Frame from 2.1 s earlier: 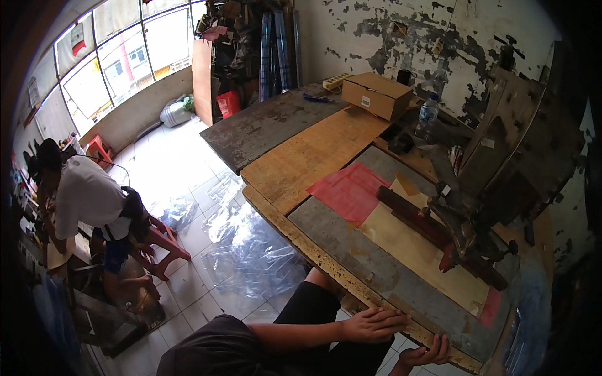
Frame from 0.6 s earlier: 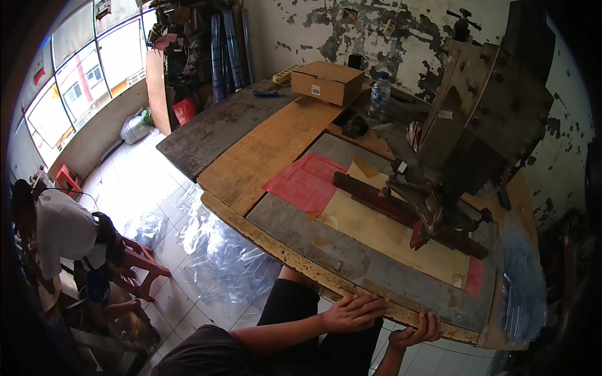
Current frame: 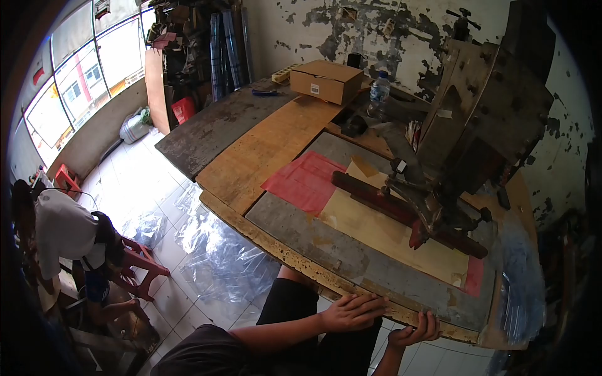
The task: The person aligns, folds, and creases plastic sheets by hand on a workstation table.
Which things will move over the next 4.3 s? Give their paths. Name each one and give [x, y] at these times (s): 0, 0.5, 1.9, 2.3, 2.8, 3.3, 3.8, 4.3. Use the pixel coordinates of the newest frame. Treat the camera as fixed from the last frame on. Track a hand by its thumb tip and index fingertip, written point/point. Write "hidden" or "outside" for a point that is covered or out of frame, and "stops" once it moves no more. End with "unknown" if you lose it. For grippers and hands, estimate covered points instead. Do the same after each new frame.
right hand: [411, 328]/[421, 315] [410, 328]/[421, 315] [539, 290]/[556, 278] [520, 295]/[529, 296] [524, 299]/[524, 302] [522, 300]/[527, 298] [519, 301]/[524, 292] [521, 298]/[525, 293]

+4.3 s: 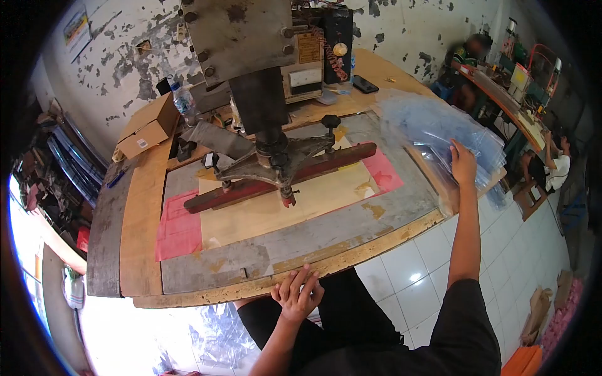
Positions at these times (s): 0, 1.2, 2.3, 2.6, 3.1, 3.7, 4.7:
clear plastic sheet: [442, 149] [433, 166] [431, 228] [423, 230] [386, 246] [366, 261] [351, 279]
left hand: [313, 280]/[315, 273] [311, 283]/[315, 273] [311, 284]/[314, 272] [311, 284]/[314, 273] [311, 285]/[314, 273] [314, 297]/[313, 275] [314, 289]/[313, 274]
right hand: [453, 147]/[453, 141] [433, 188]/[433, 171] [364, 264]/[359, 235] [384, 250]/[375, 239] [365, 273]/[354, 263] [356, 271]/[343, 258] [366, 272]/[361, 256]

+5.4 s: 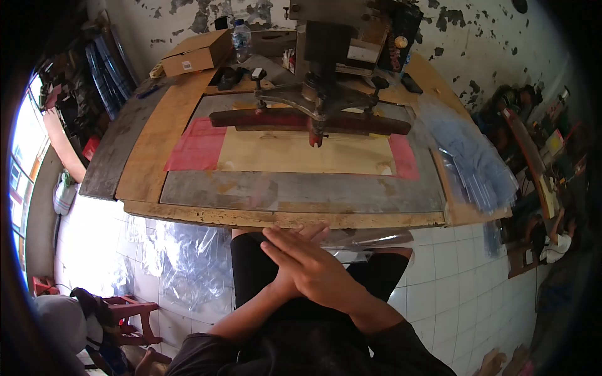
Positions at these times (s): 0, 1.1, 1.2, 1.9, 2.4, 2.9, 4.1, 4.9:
clear plastic sheet: [334, 235] [277, 217] [279, 217] [310, 209] [301, 208] [312, 203] [306, 203] [315, 207]
left hand: [328, 257]/[322, 231] [198, 182]/[219, 175] [189, 182]/[212, 172] [218, 182]/[214, 166] [190, 190]/[177, 172] [273, 194]/[266, 163] [268, 190]/[274, 169] [272, 179]/[269, 167]
right hand: [293, 264]/[270, 241] [323, 271]/[330, 249] [340, 259]/[341, 250] [402, 174]/[404, 167] [385, 180]/[390, 178] [399, 173]/[405, 175] stops

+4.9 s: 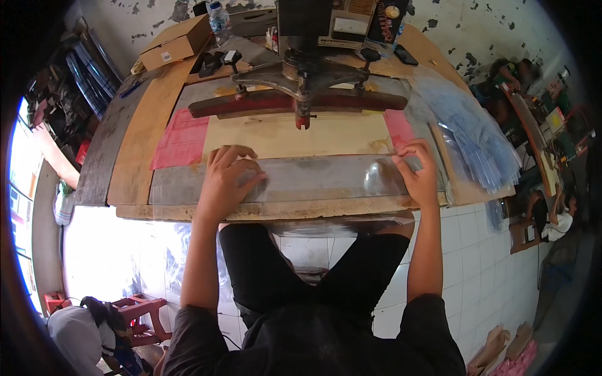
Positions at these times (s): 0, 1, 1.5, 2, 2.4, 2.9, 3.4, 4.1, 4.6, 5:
clear plastic sheet: [306, 196] [304, 209] [294, 209] [296, 209] [295, 211] [293, 214] [308, 222] [310, 232] [306, 229] [303, 232]
left hand: [257, 169]/[252, 157] [244, 206]/[251, 197] [249, 202]/[242, 196] [250, 210]/[246, 199] [252, 210]/[245, 197] [233, 219]/[209, 216] [241, 243]/[243, 241] [212, 256]/[217, 233] [236, 227]/[231, 220] [233, 228]/[230, 225]
right hand: [396, 156]/[403, 152] [418, 187]/[415, 181] [407, 183]/[406, 178] [406, 191]/[408, 178] [397, 198]/[402, 182] [389, 202]/[404, 190] [400, 223]/[408, 234] [425, 250]/[411, 221] [393, 219]/[395, 211] [398, 221]/[396, 205]

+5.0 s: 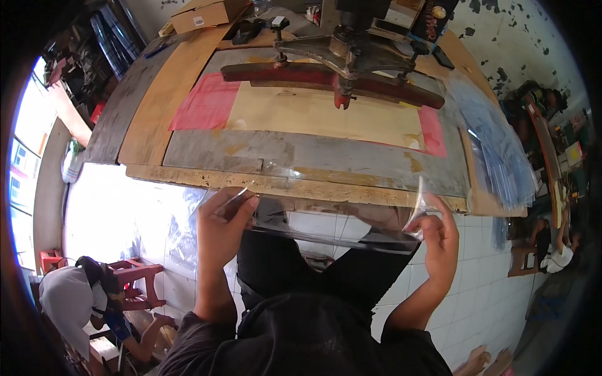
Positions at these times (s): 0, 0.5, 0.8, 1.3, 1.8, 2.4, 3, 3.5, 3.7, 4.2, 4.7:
clear plastic sheet: [329, 214] [332, 220] [329, 223] [328, 222] [327, 220] [336, 228] [335, 233] [336, 232] [336, 242] [338, 233] [355, 250]
left hand: [254, 200]/[251, 197] [252, 205]/[250, 198] [248, 203]/[246, 199] [257, 212]/[255, 197] [261, 209]/[257, 202] [262, 213]/[280, 201] [239, 253]/[299, 213] [221, 246]/[244, 182] [213, 240]/[225, 179] [203, 273]/[246, 287] [301, 244]/[299, 218]
right hand: [425, 218]/[424, 203] [433, 216]/[426, 203] [449, 223]/[426, 196] [416, 232]/[420, 195] [408, 233]/[394, 216] [412, 230]/[396, 209] [420, 255]/[390, 221] [467, 256]/[466, 199] [471, 277]/[470, 209] [463, 238]/[450, 193] [482, 255]/[478, 205]

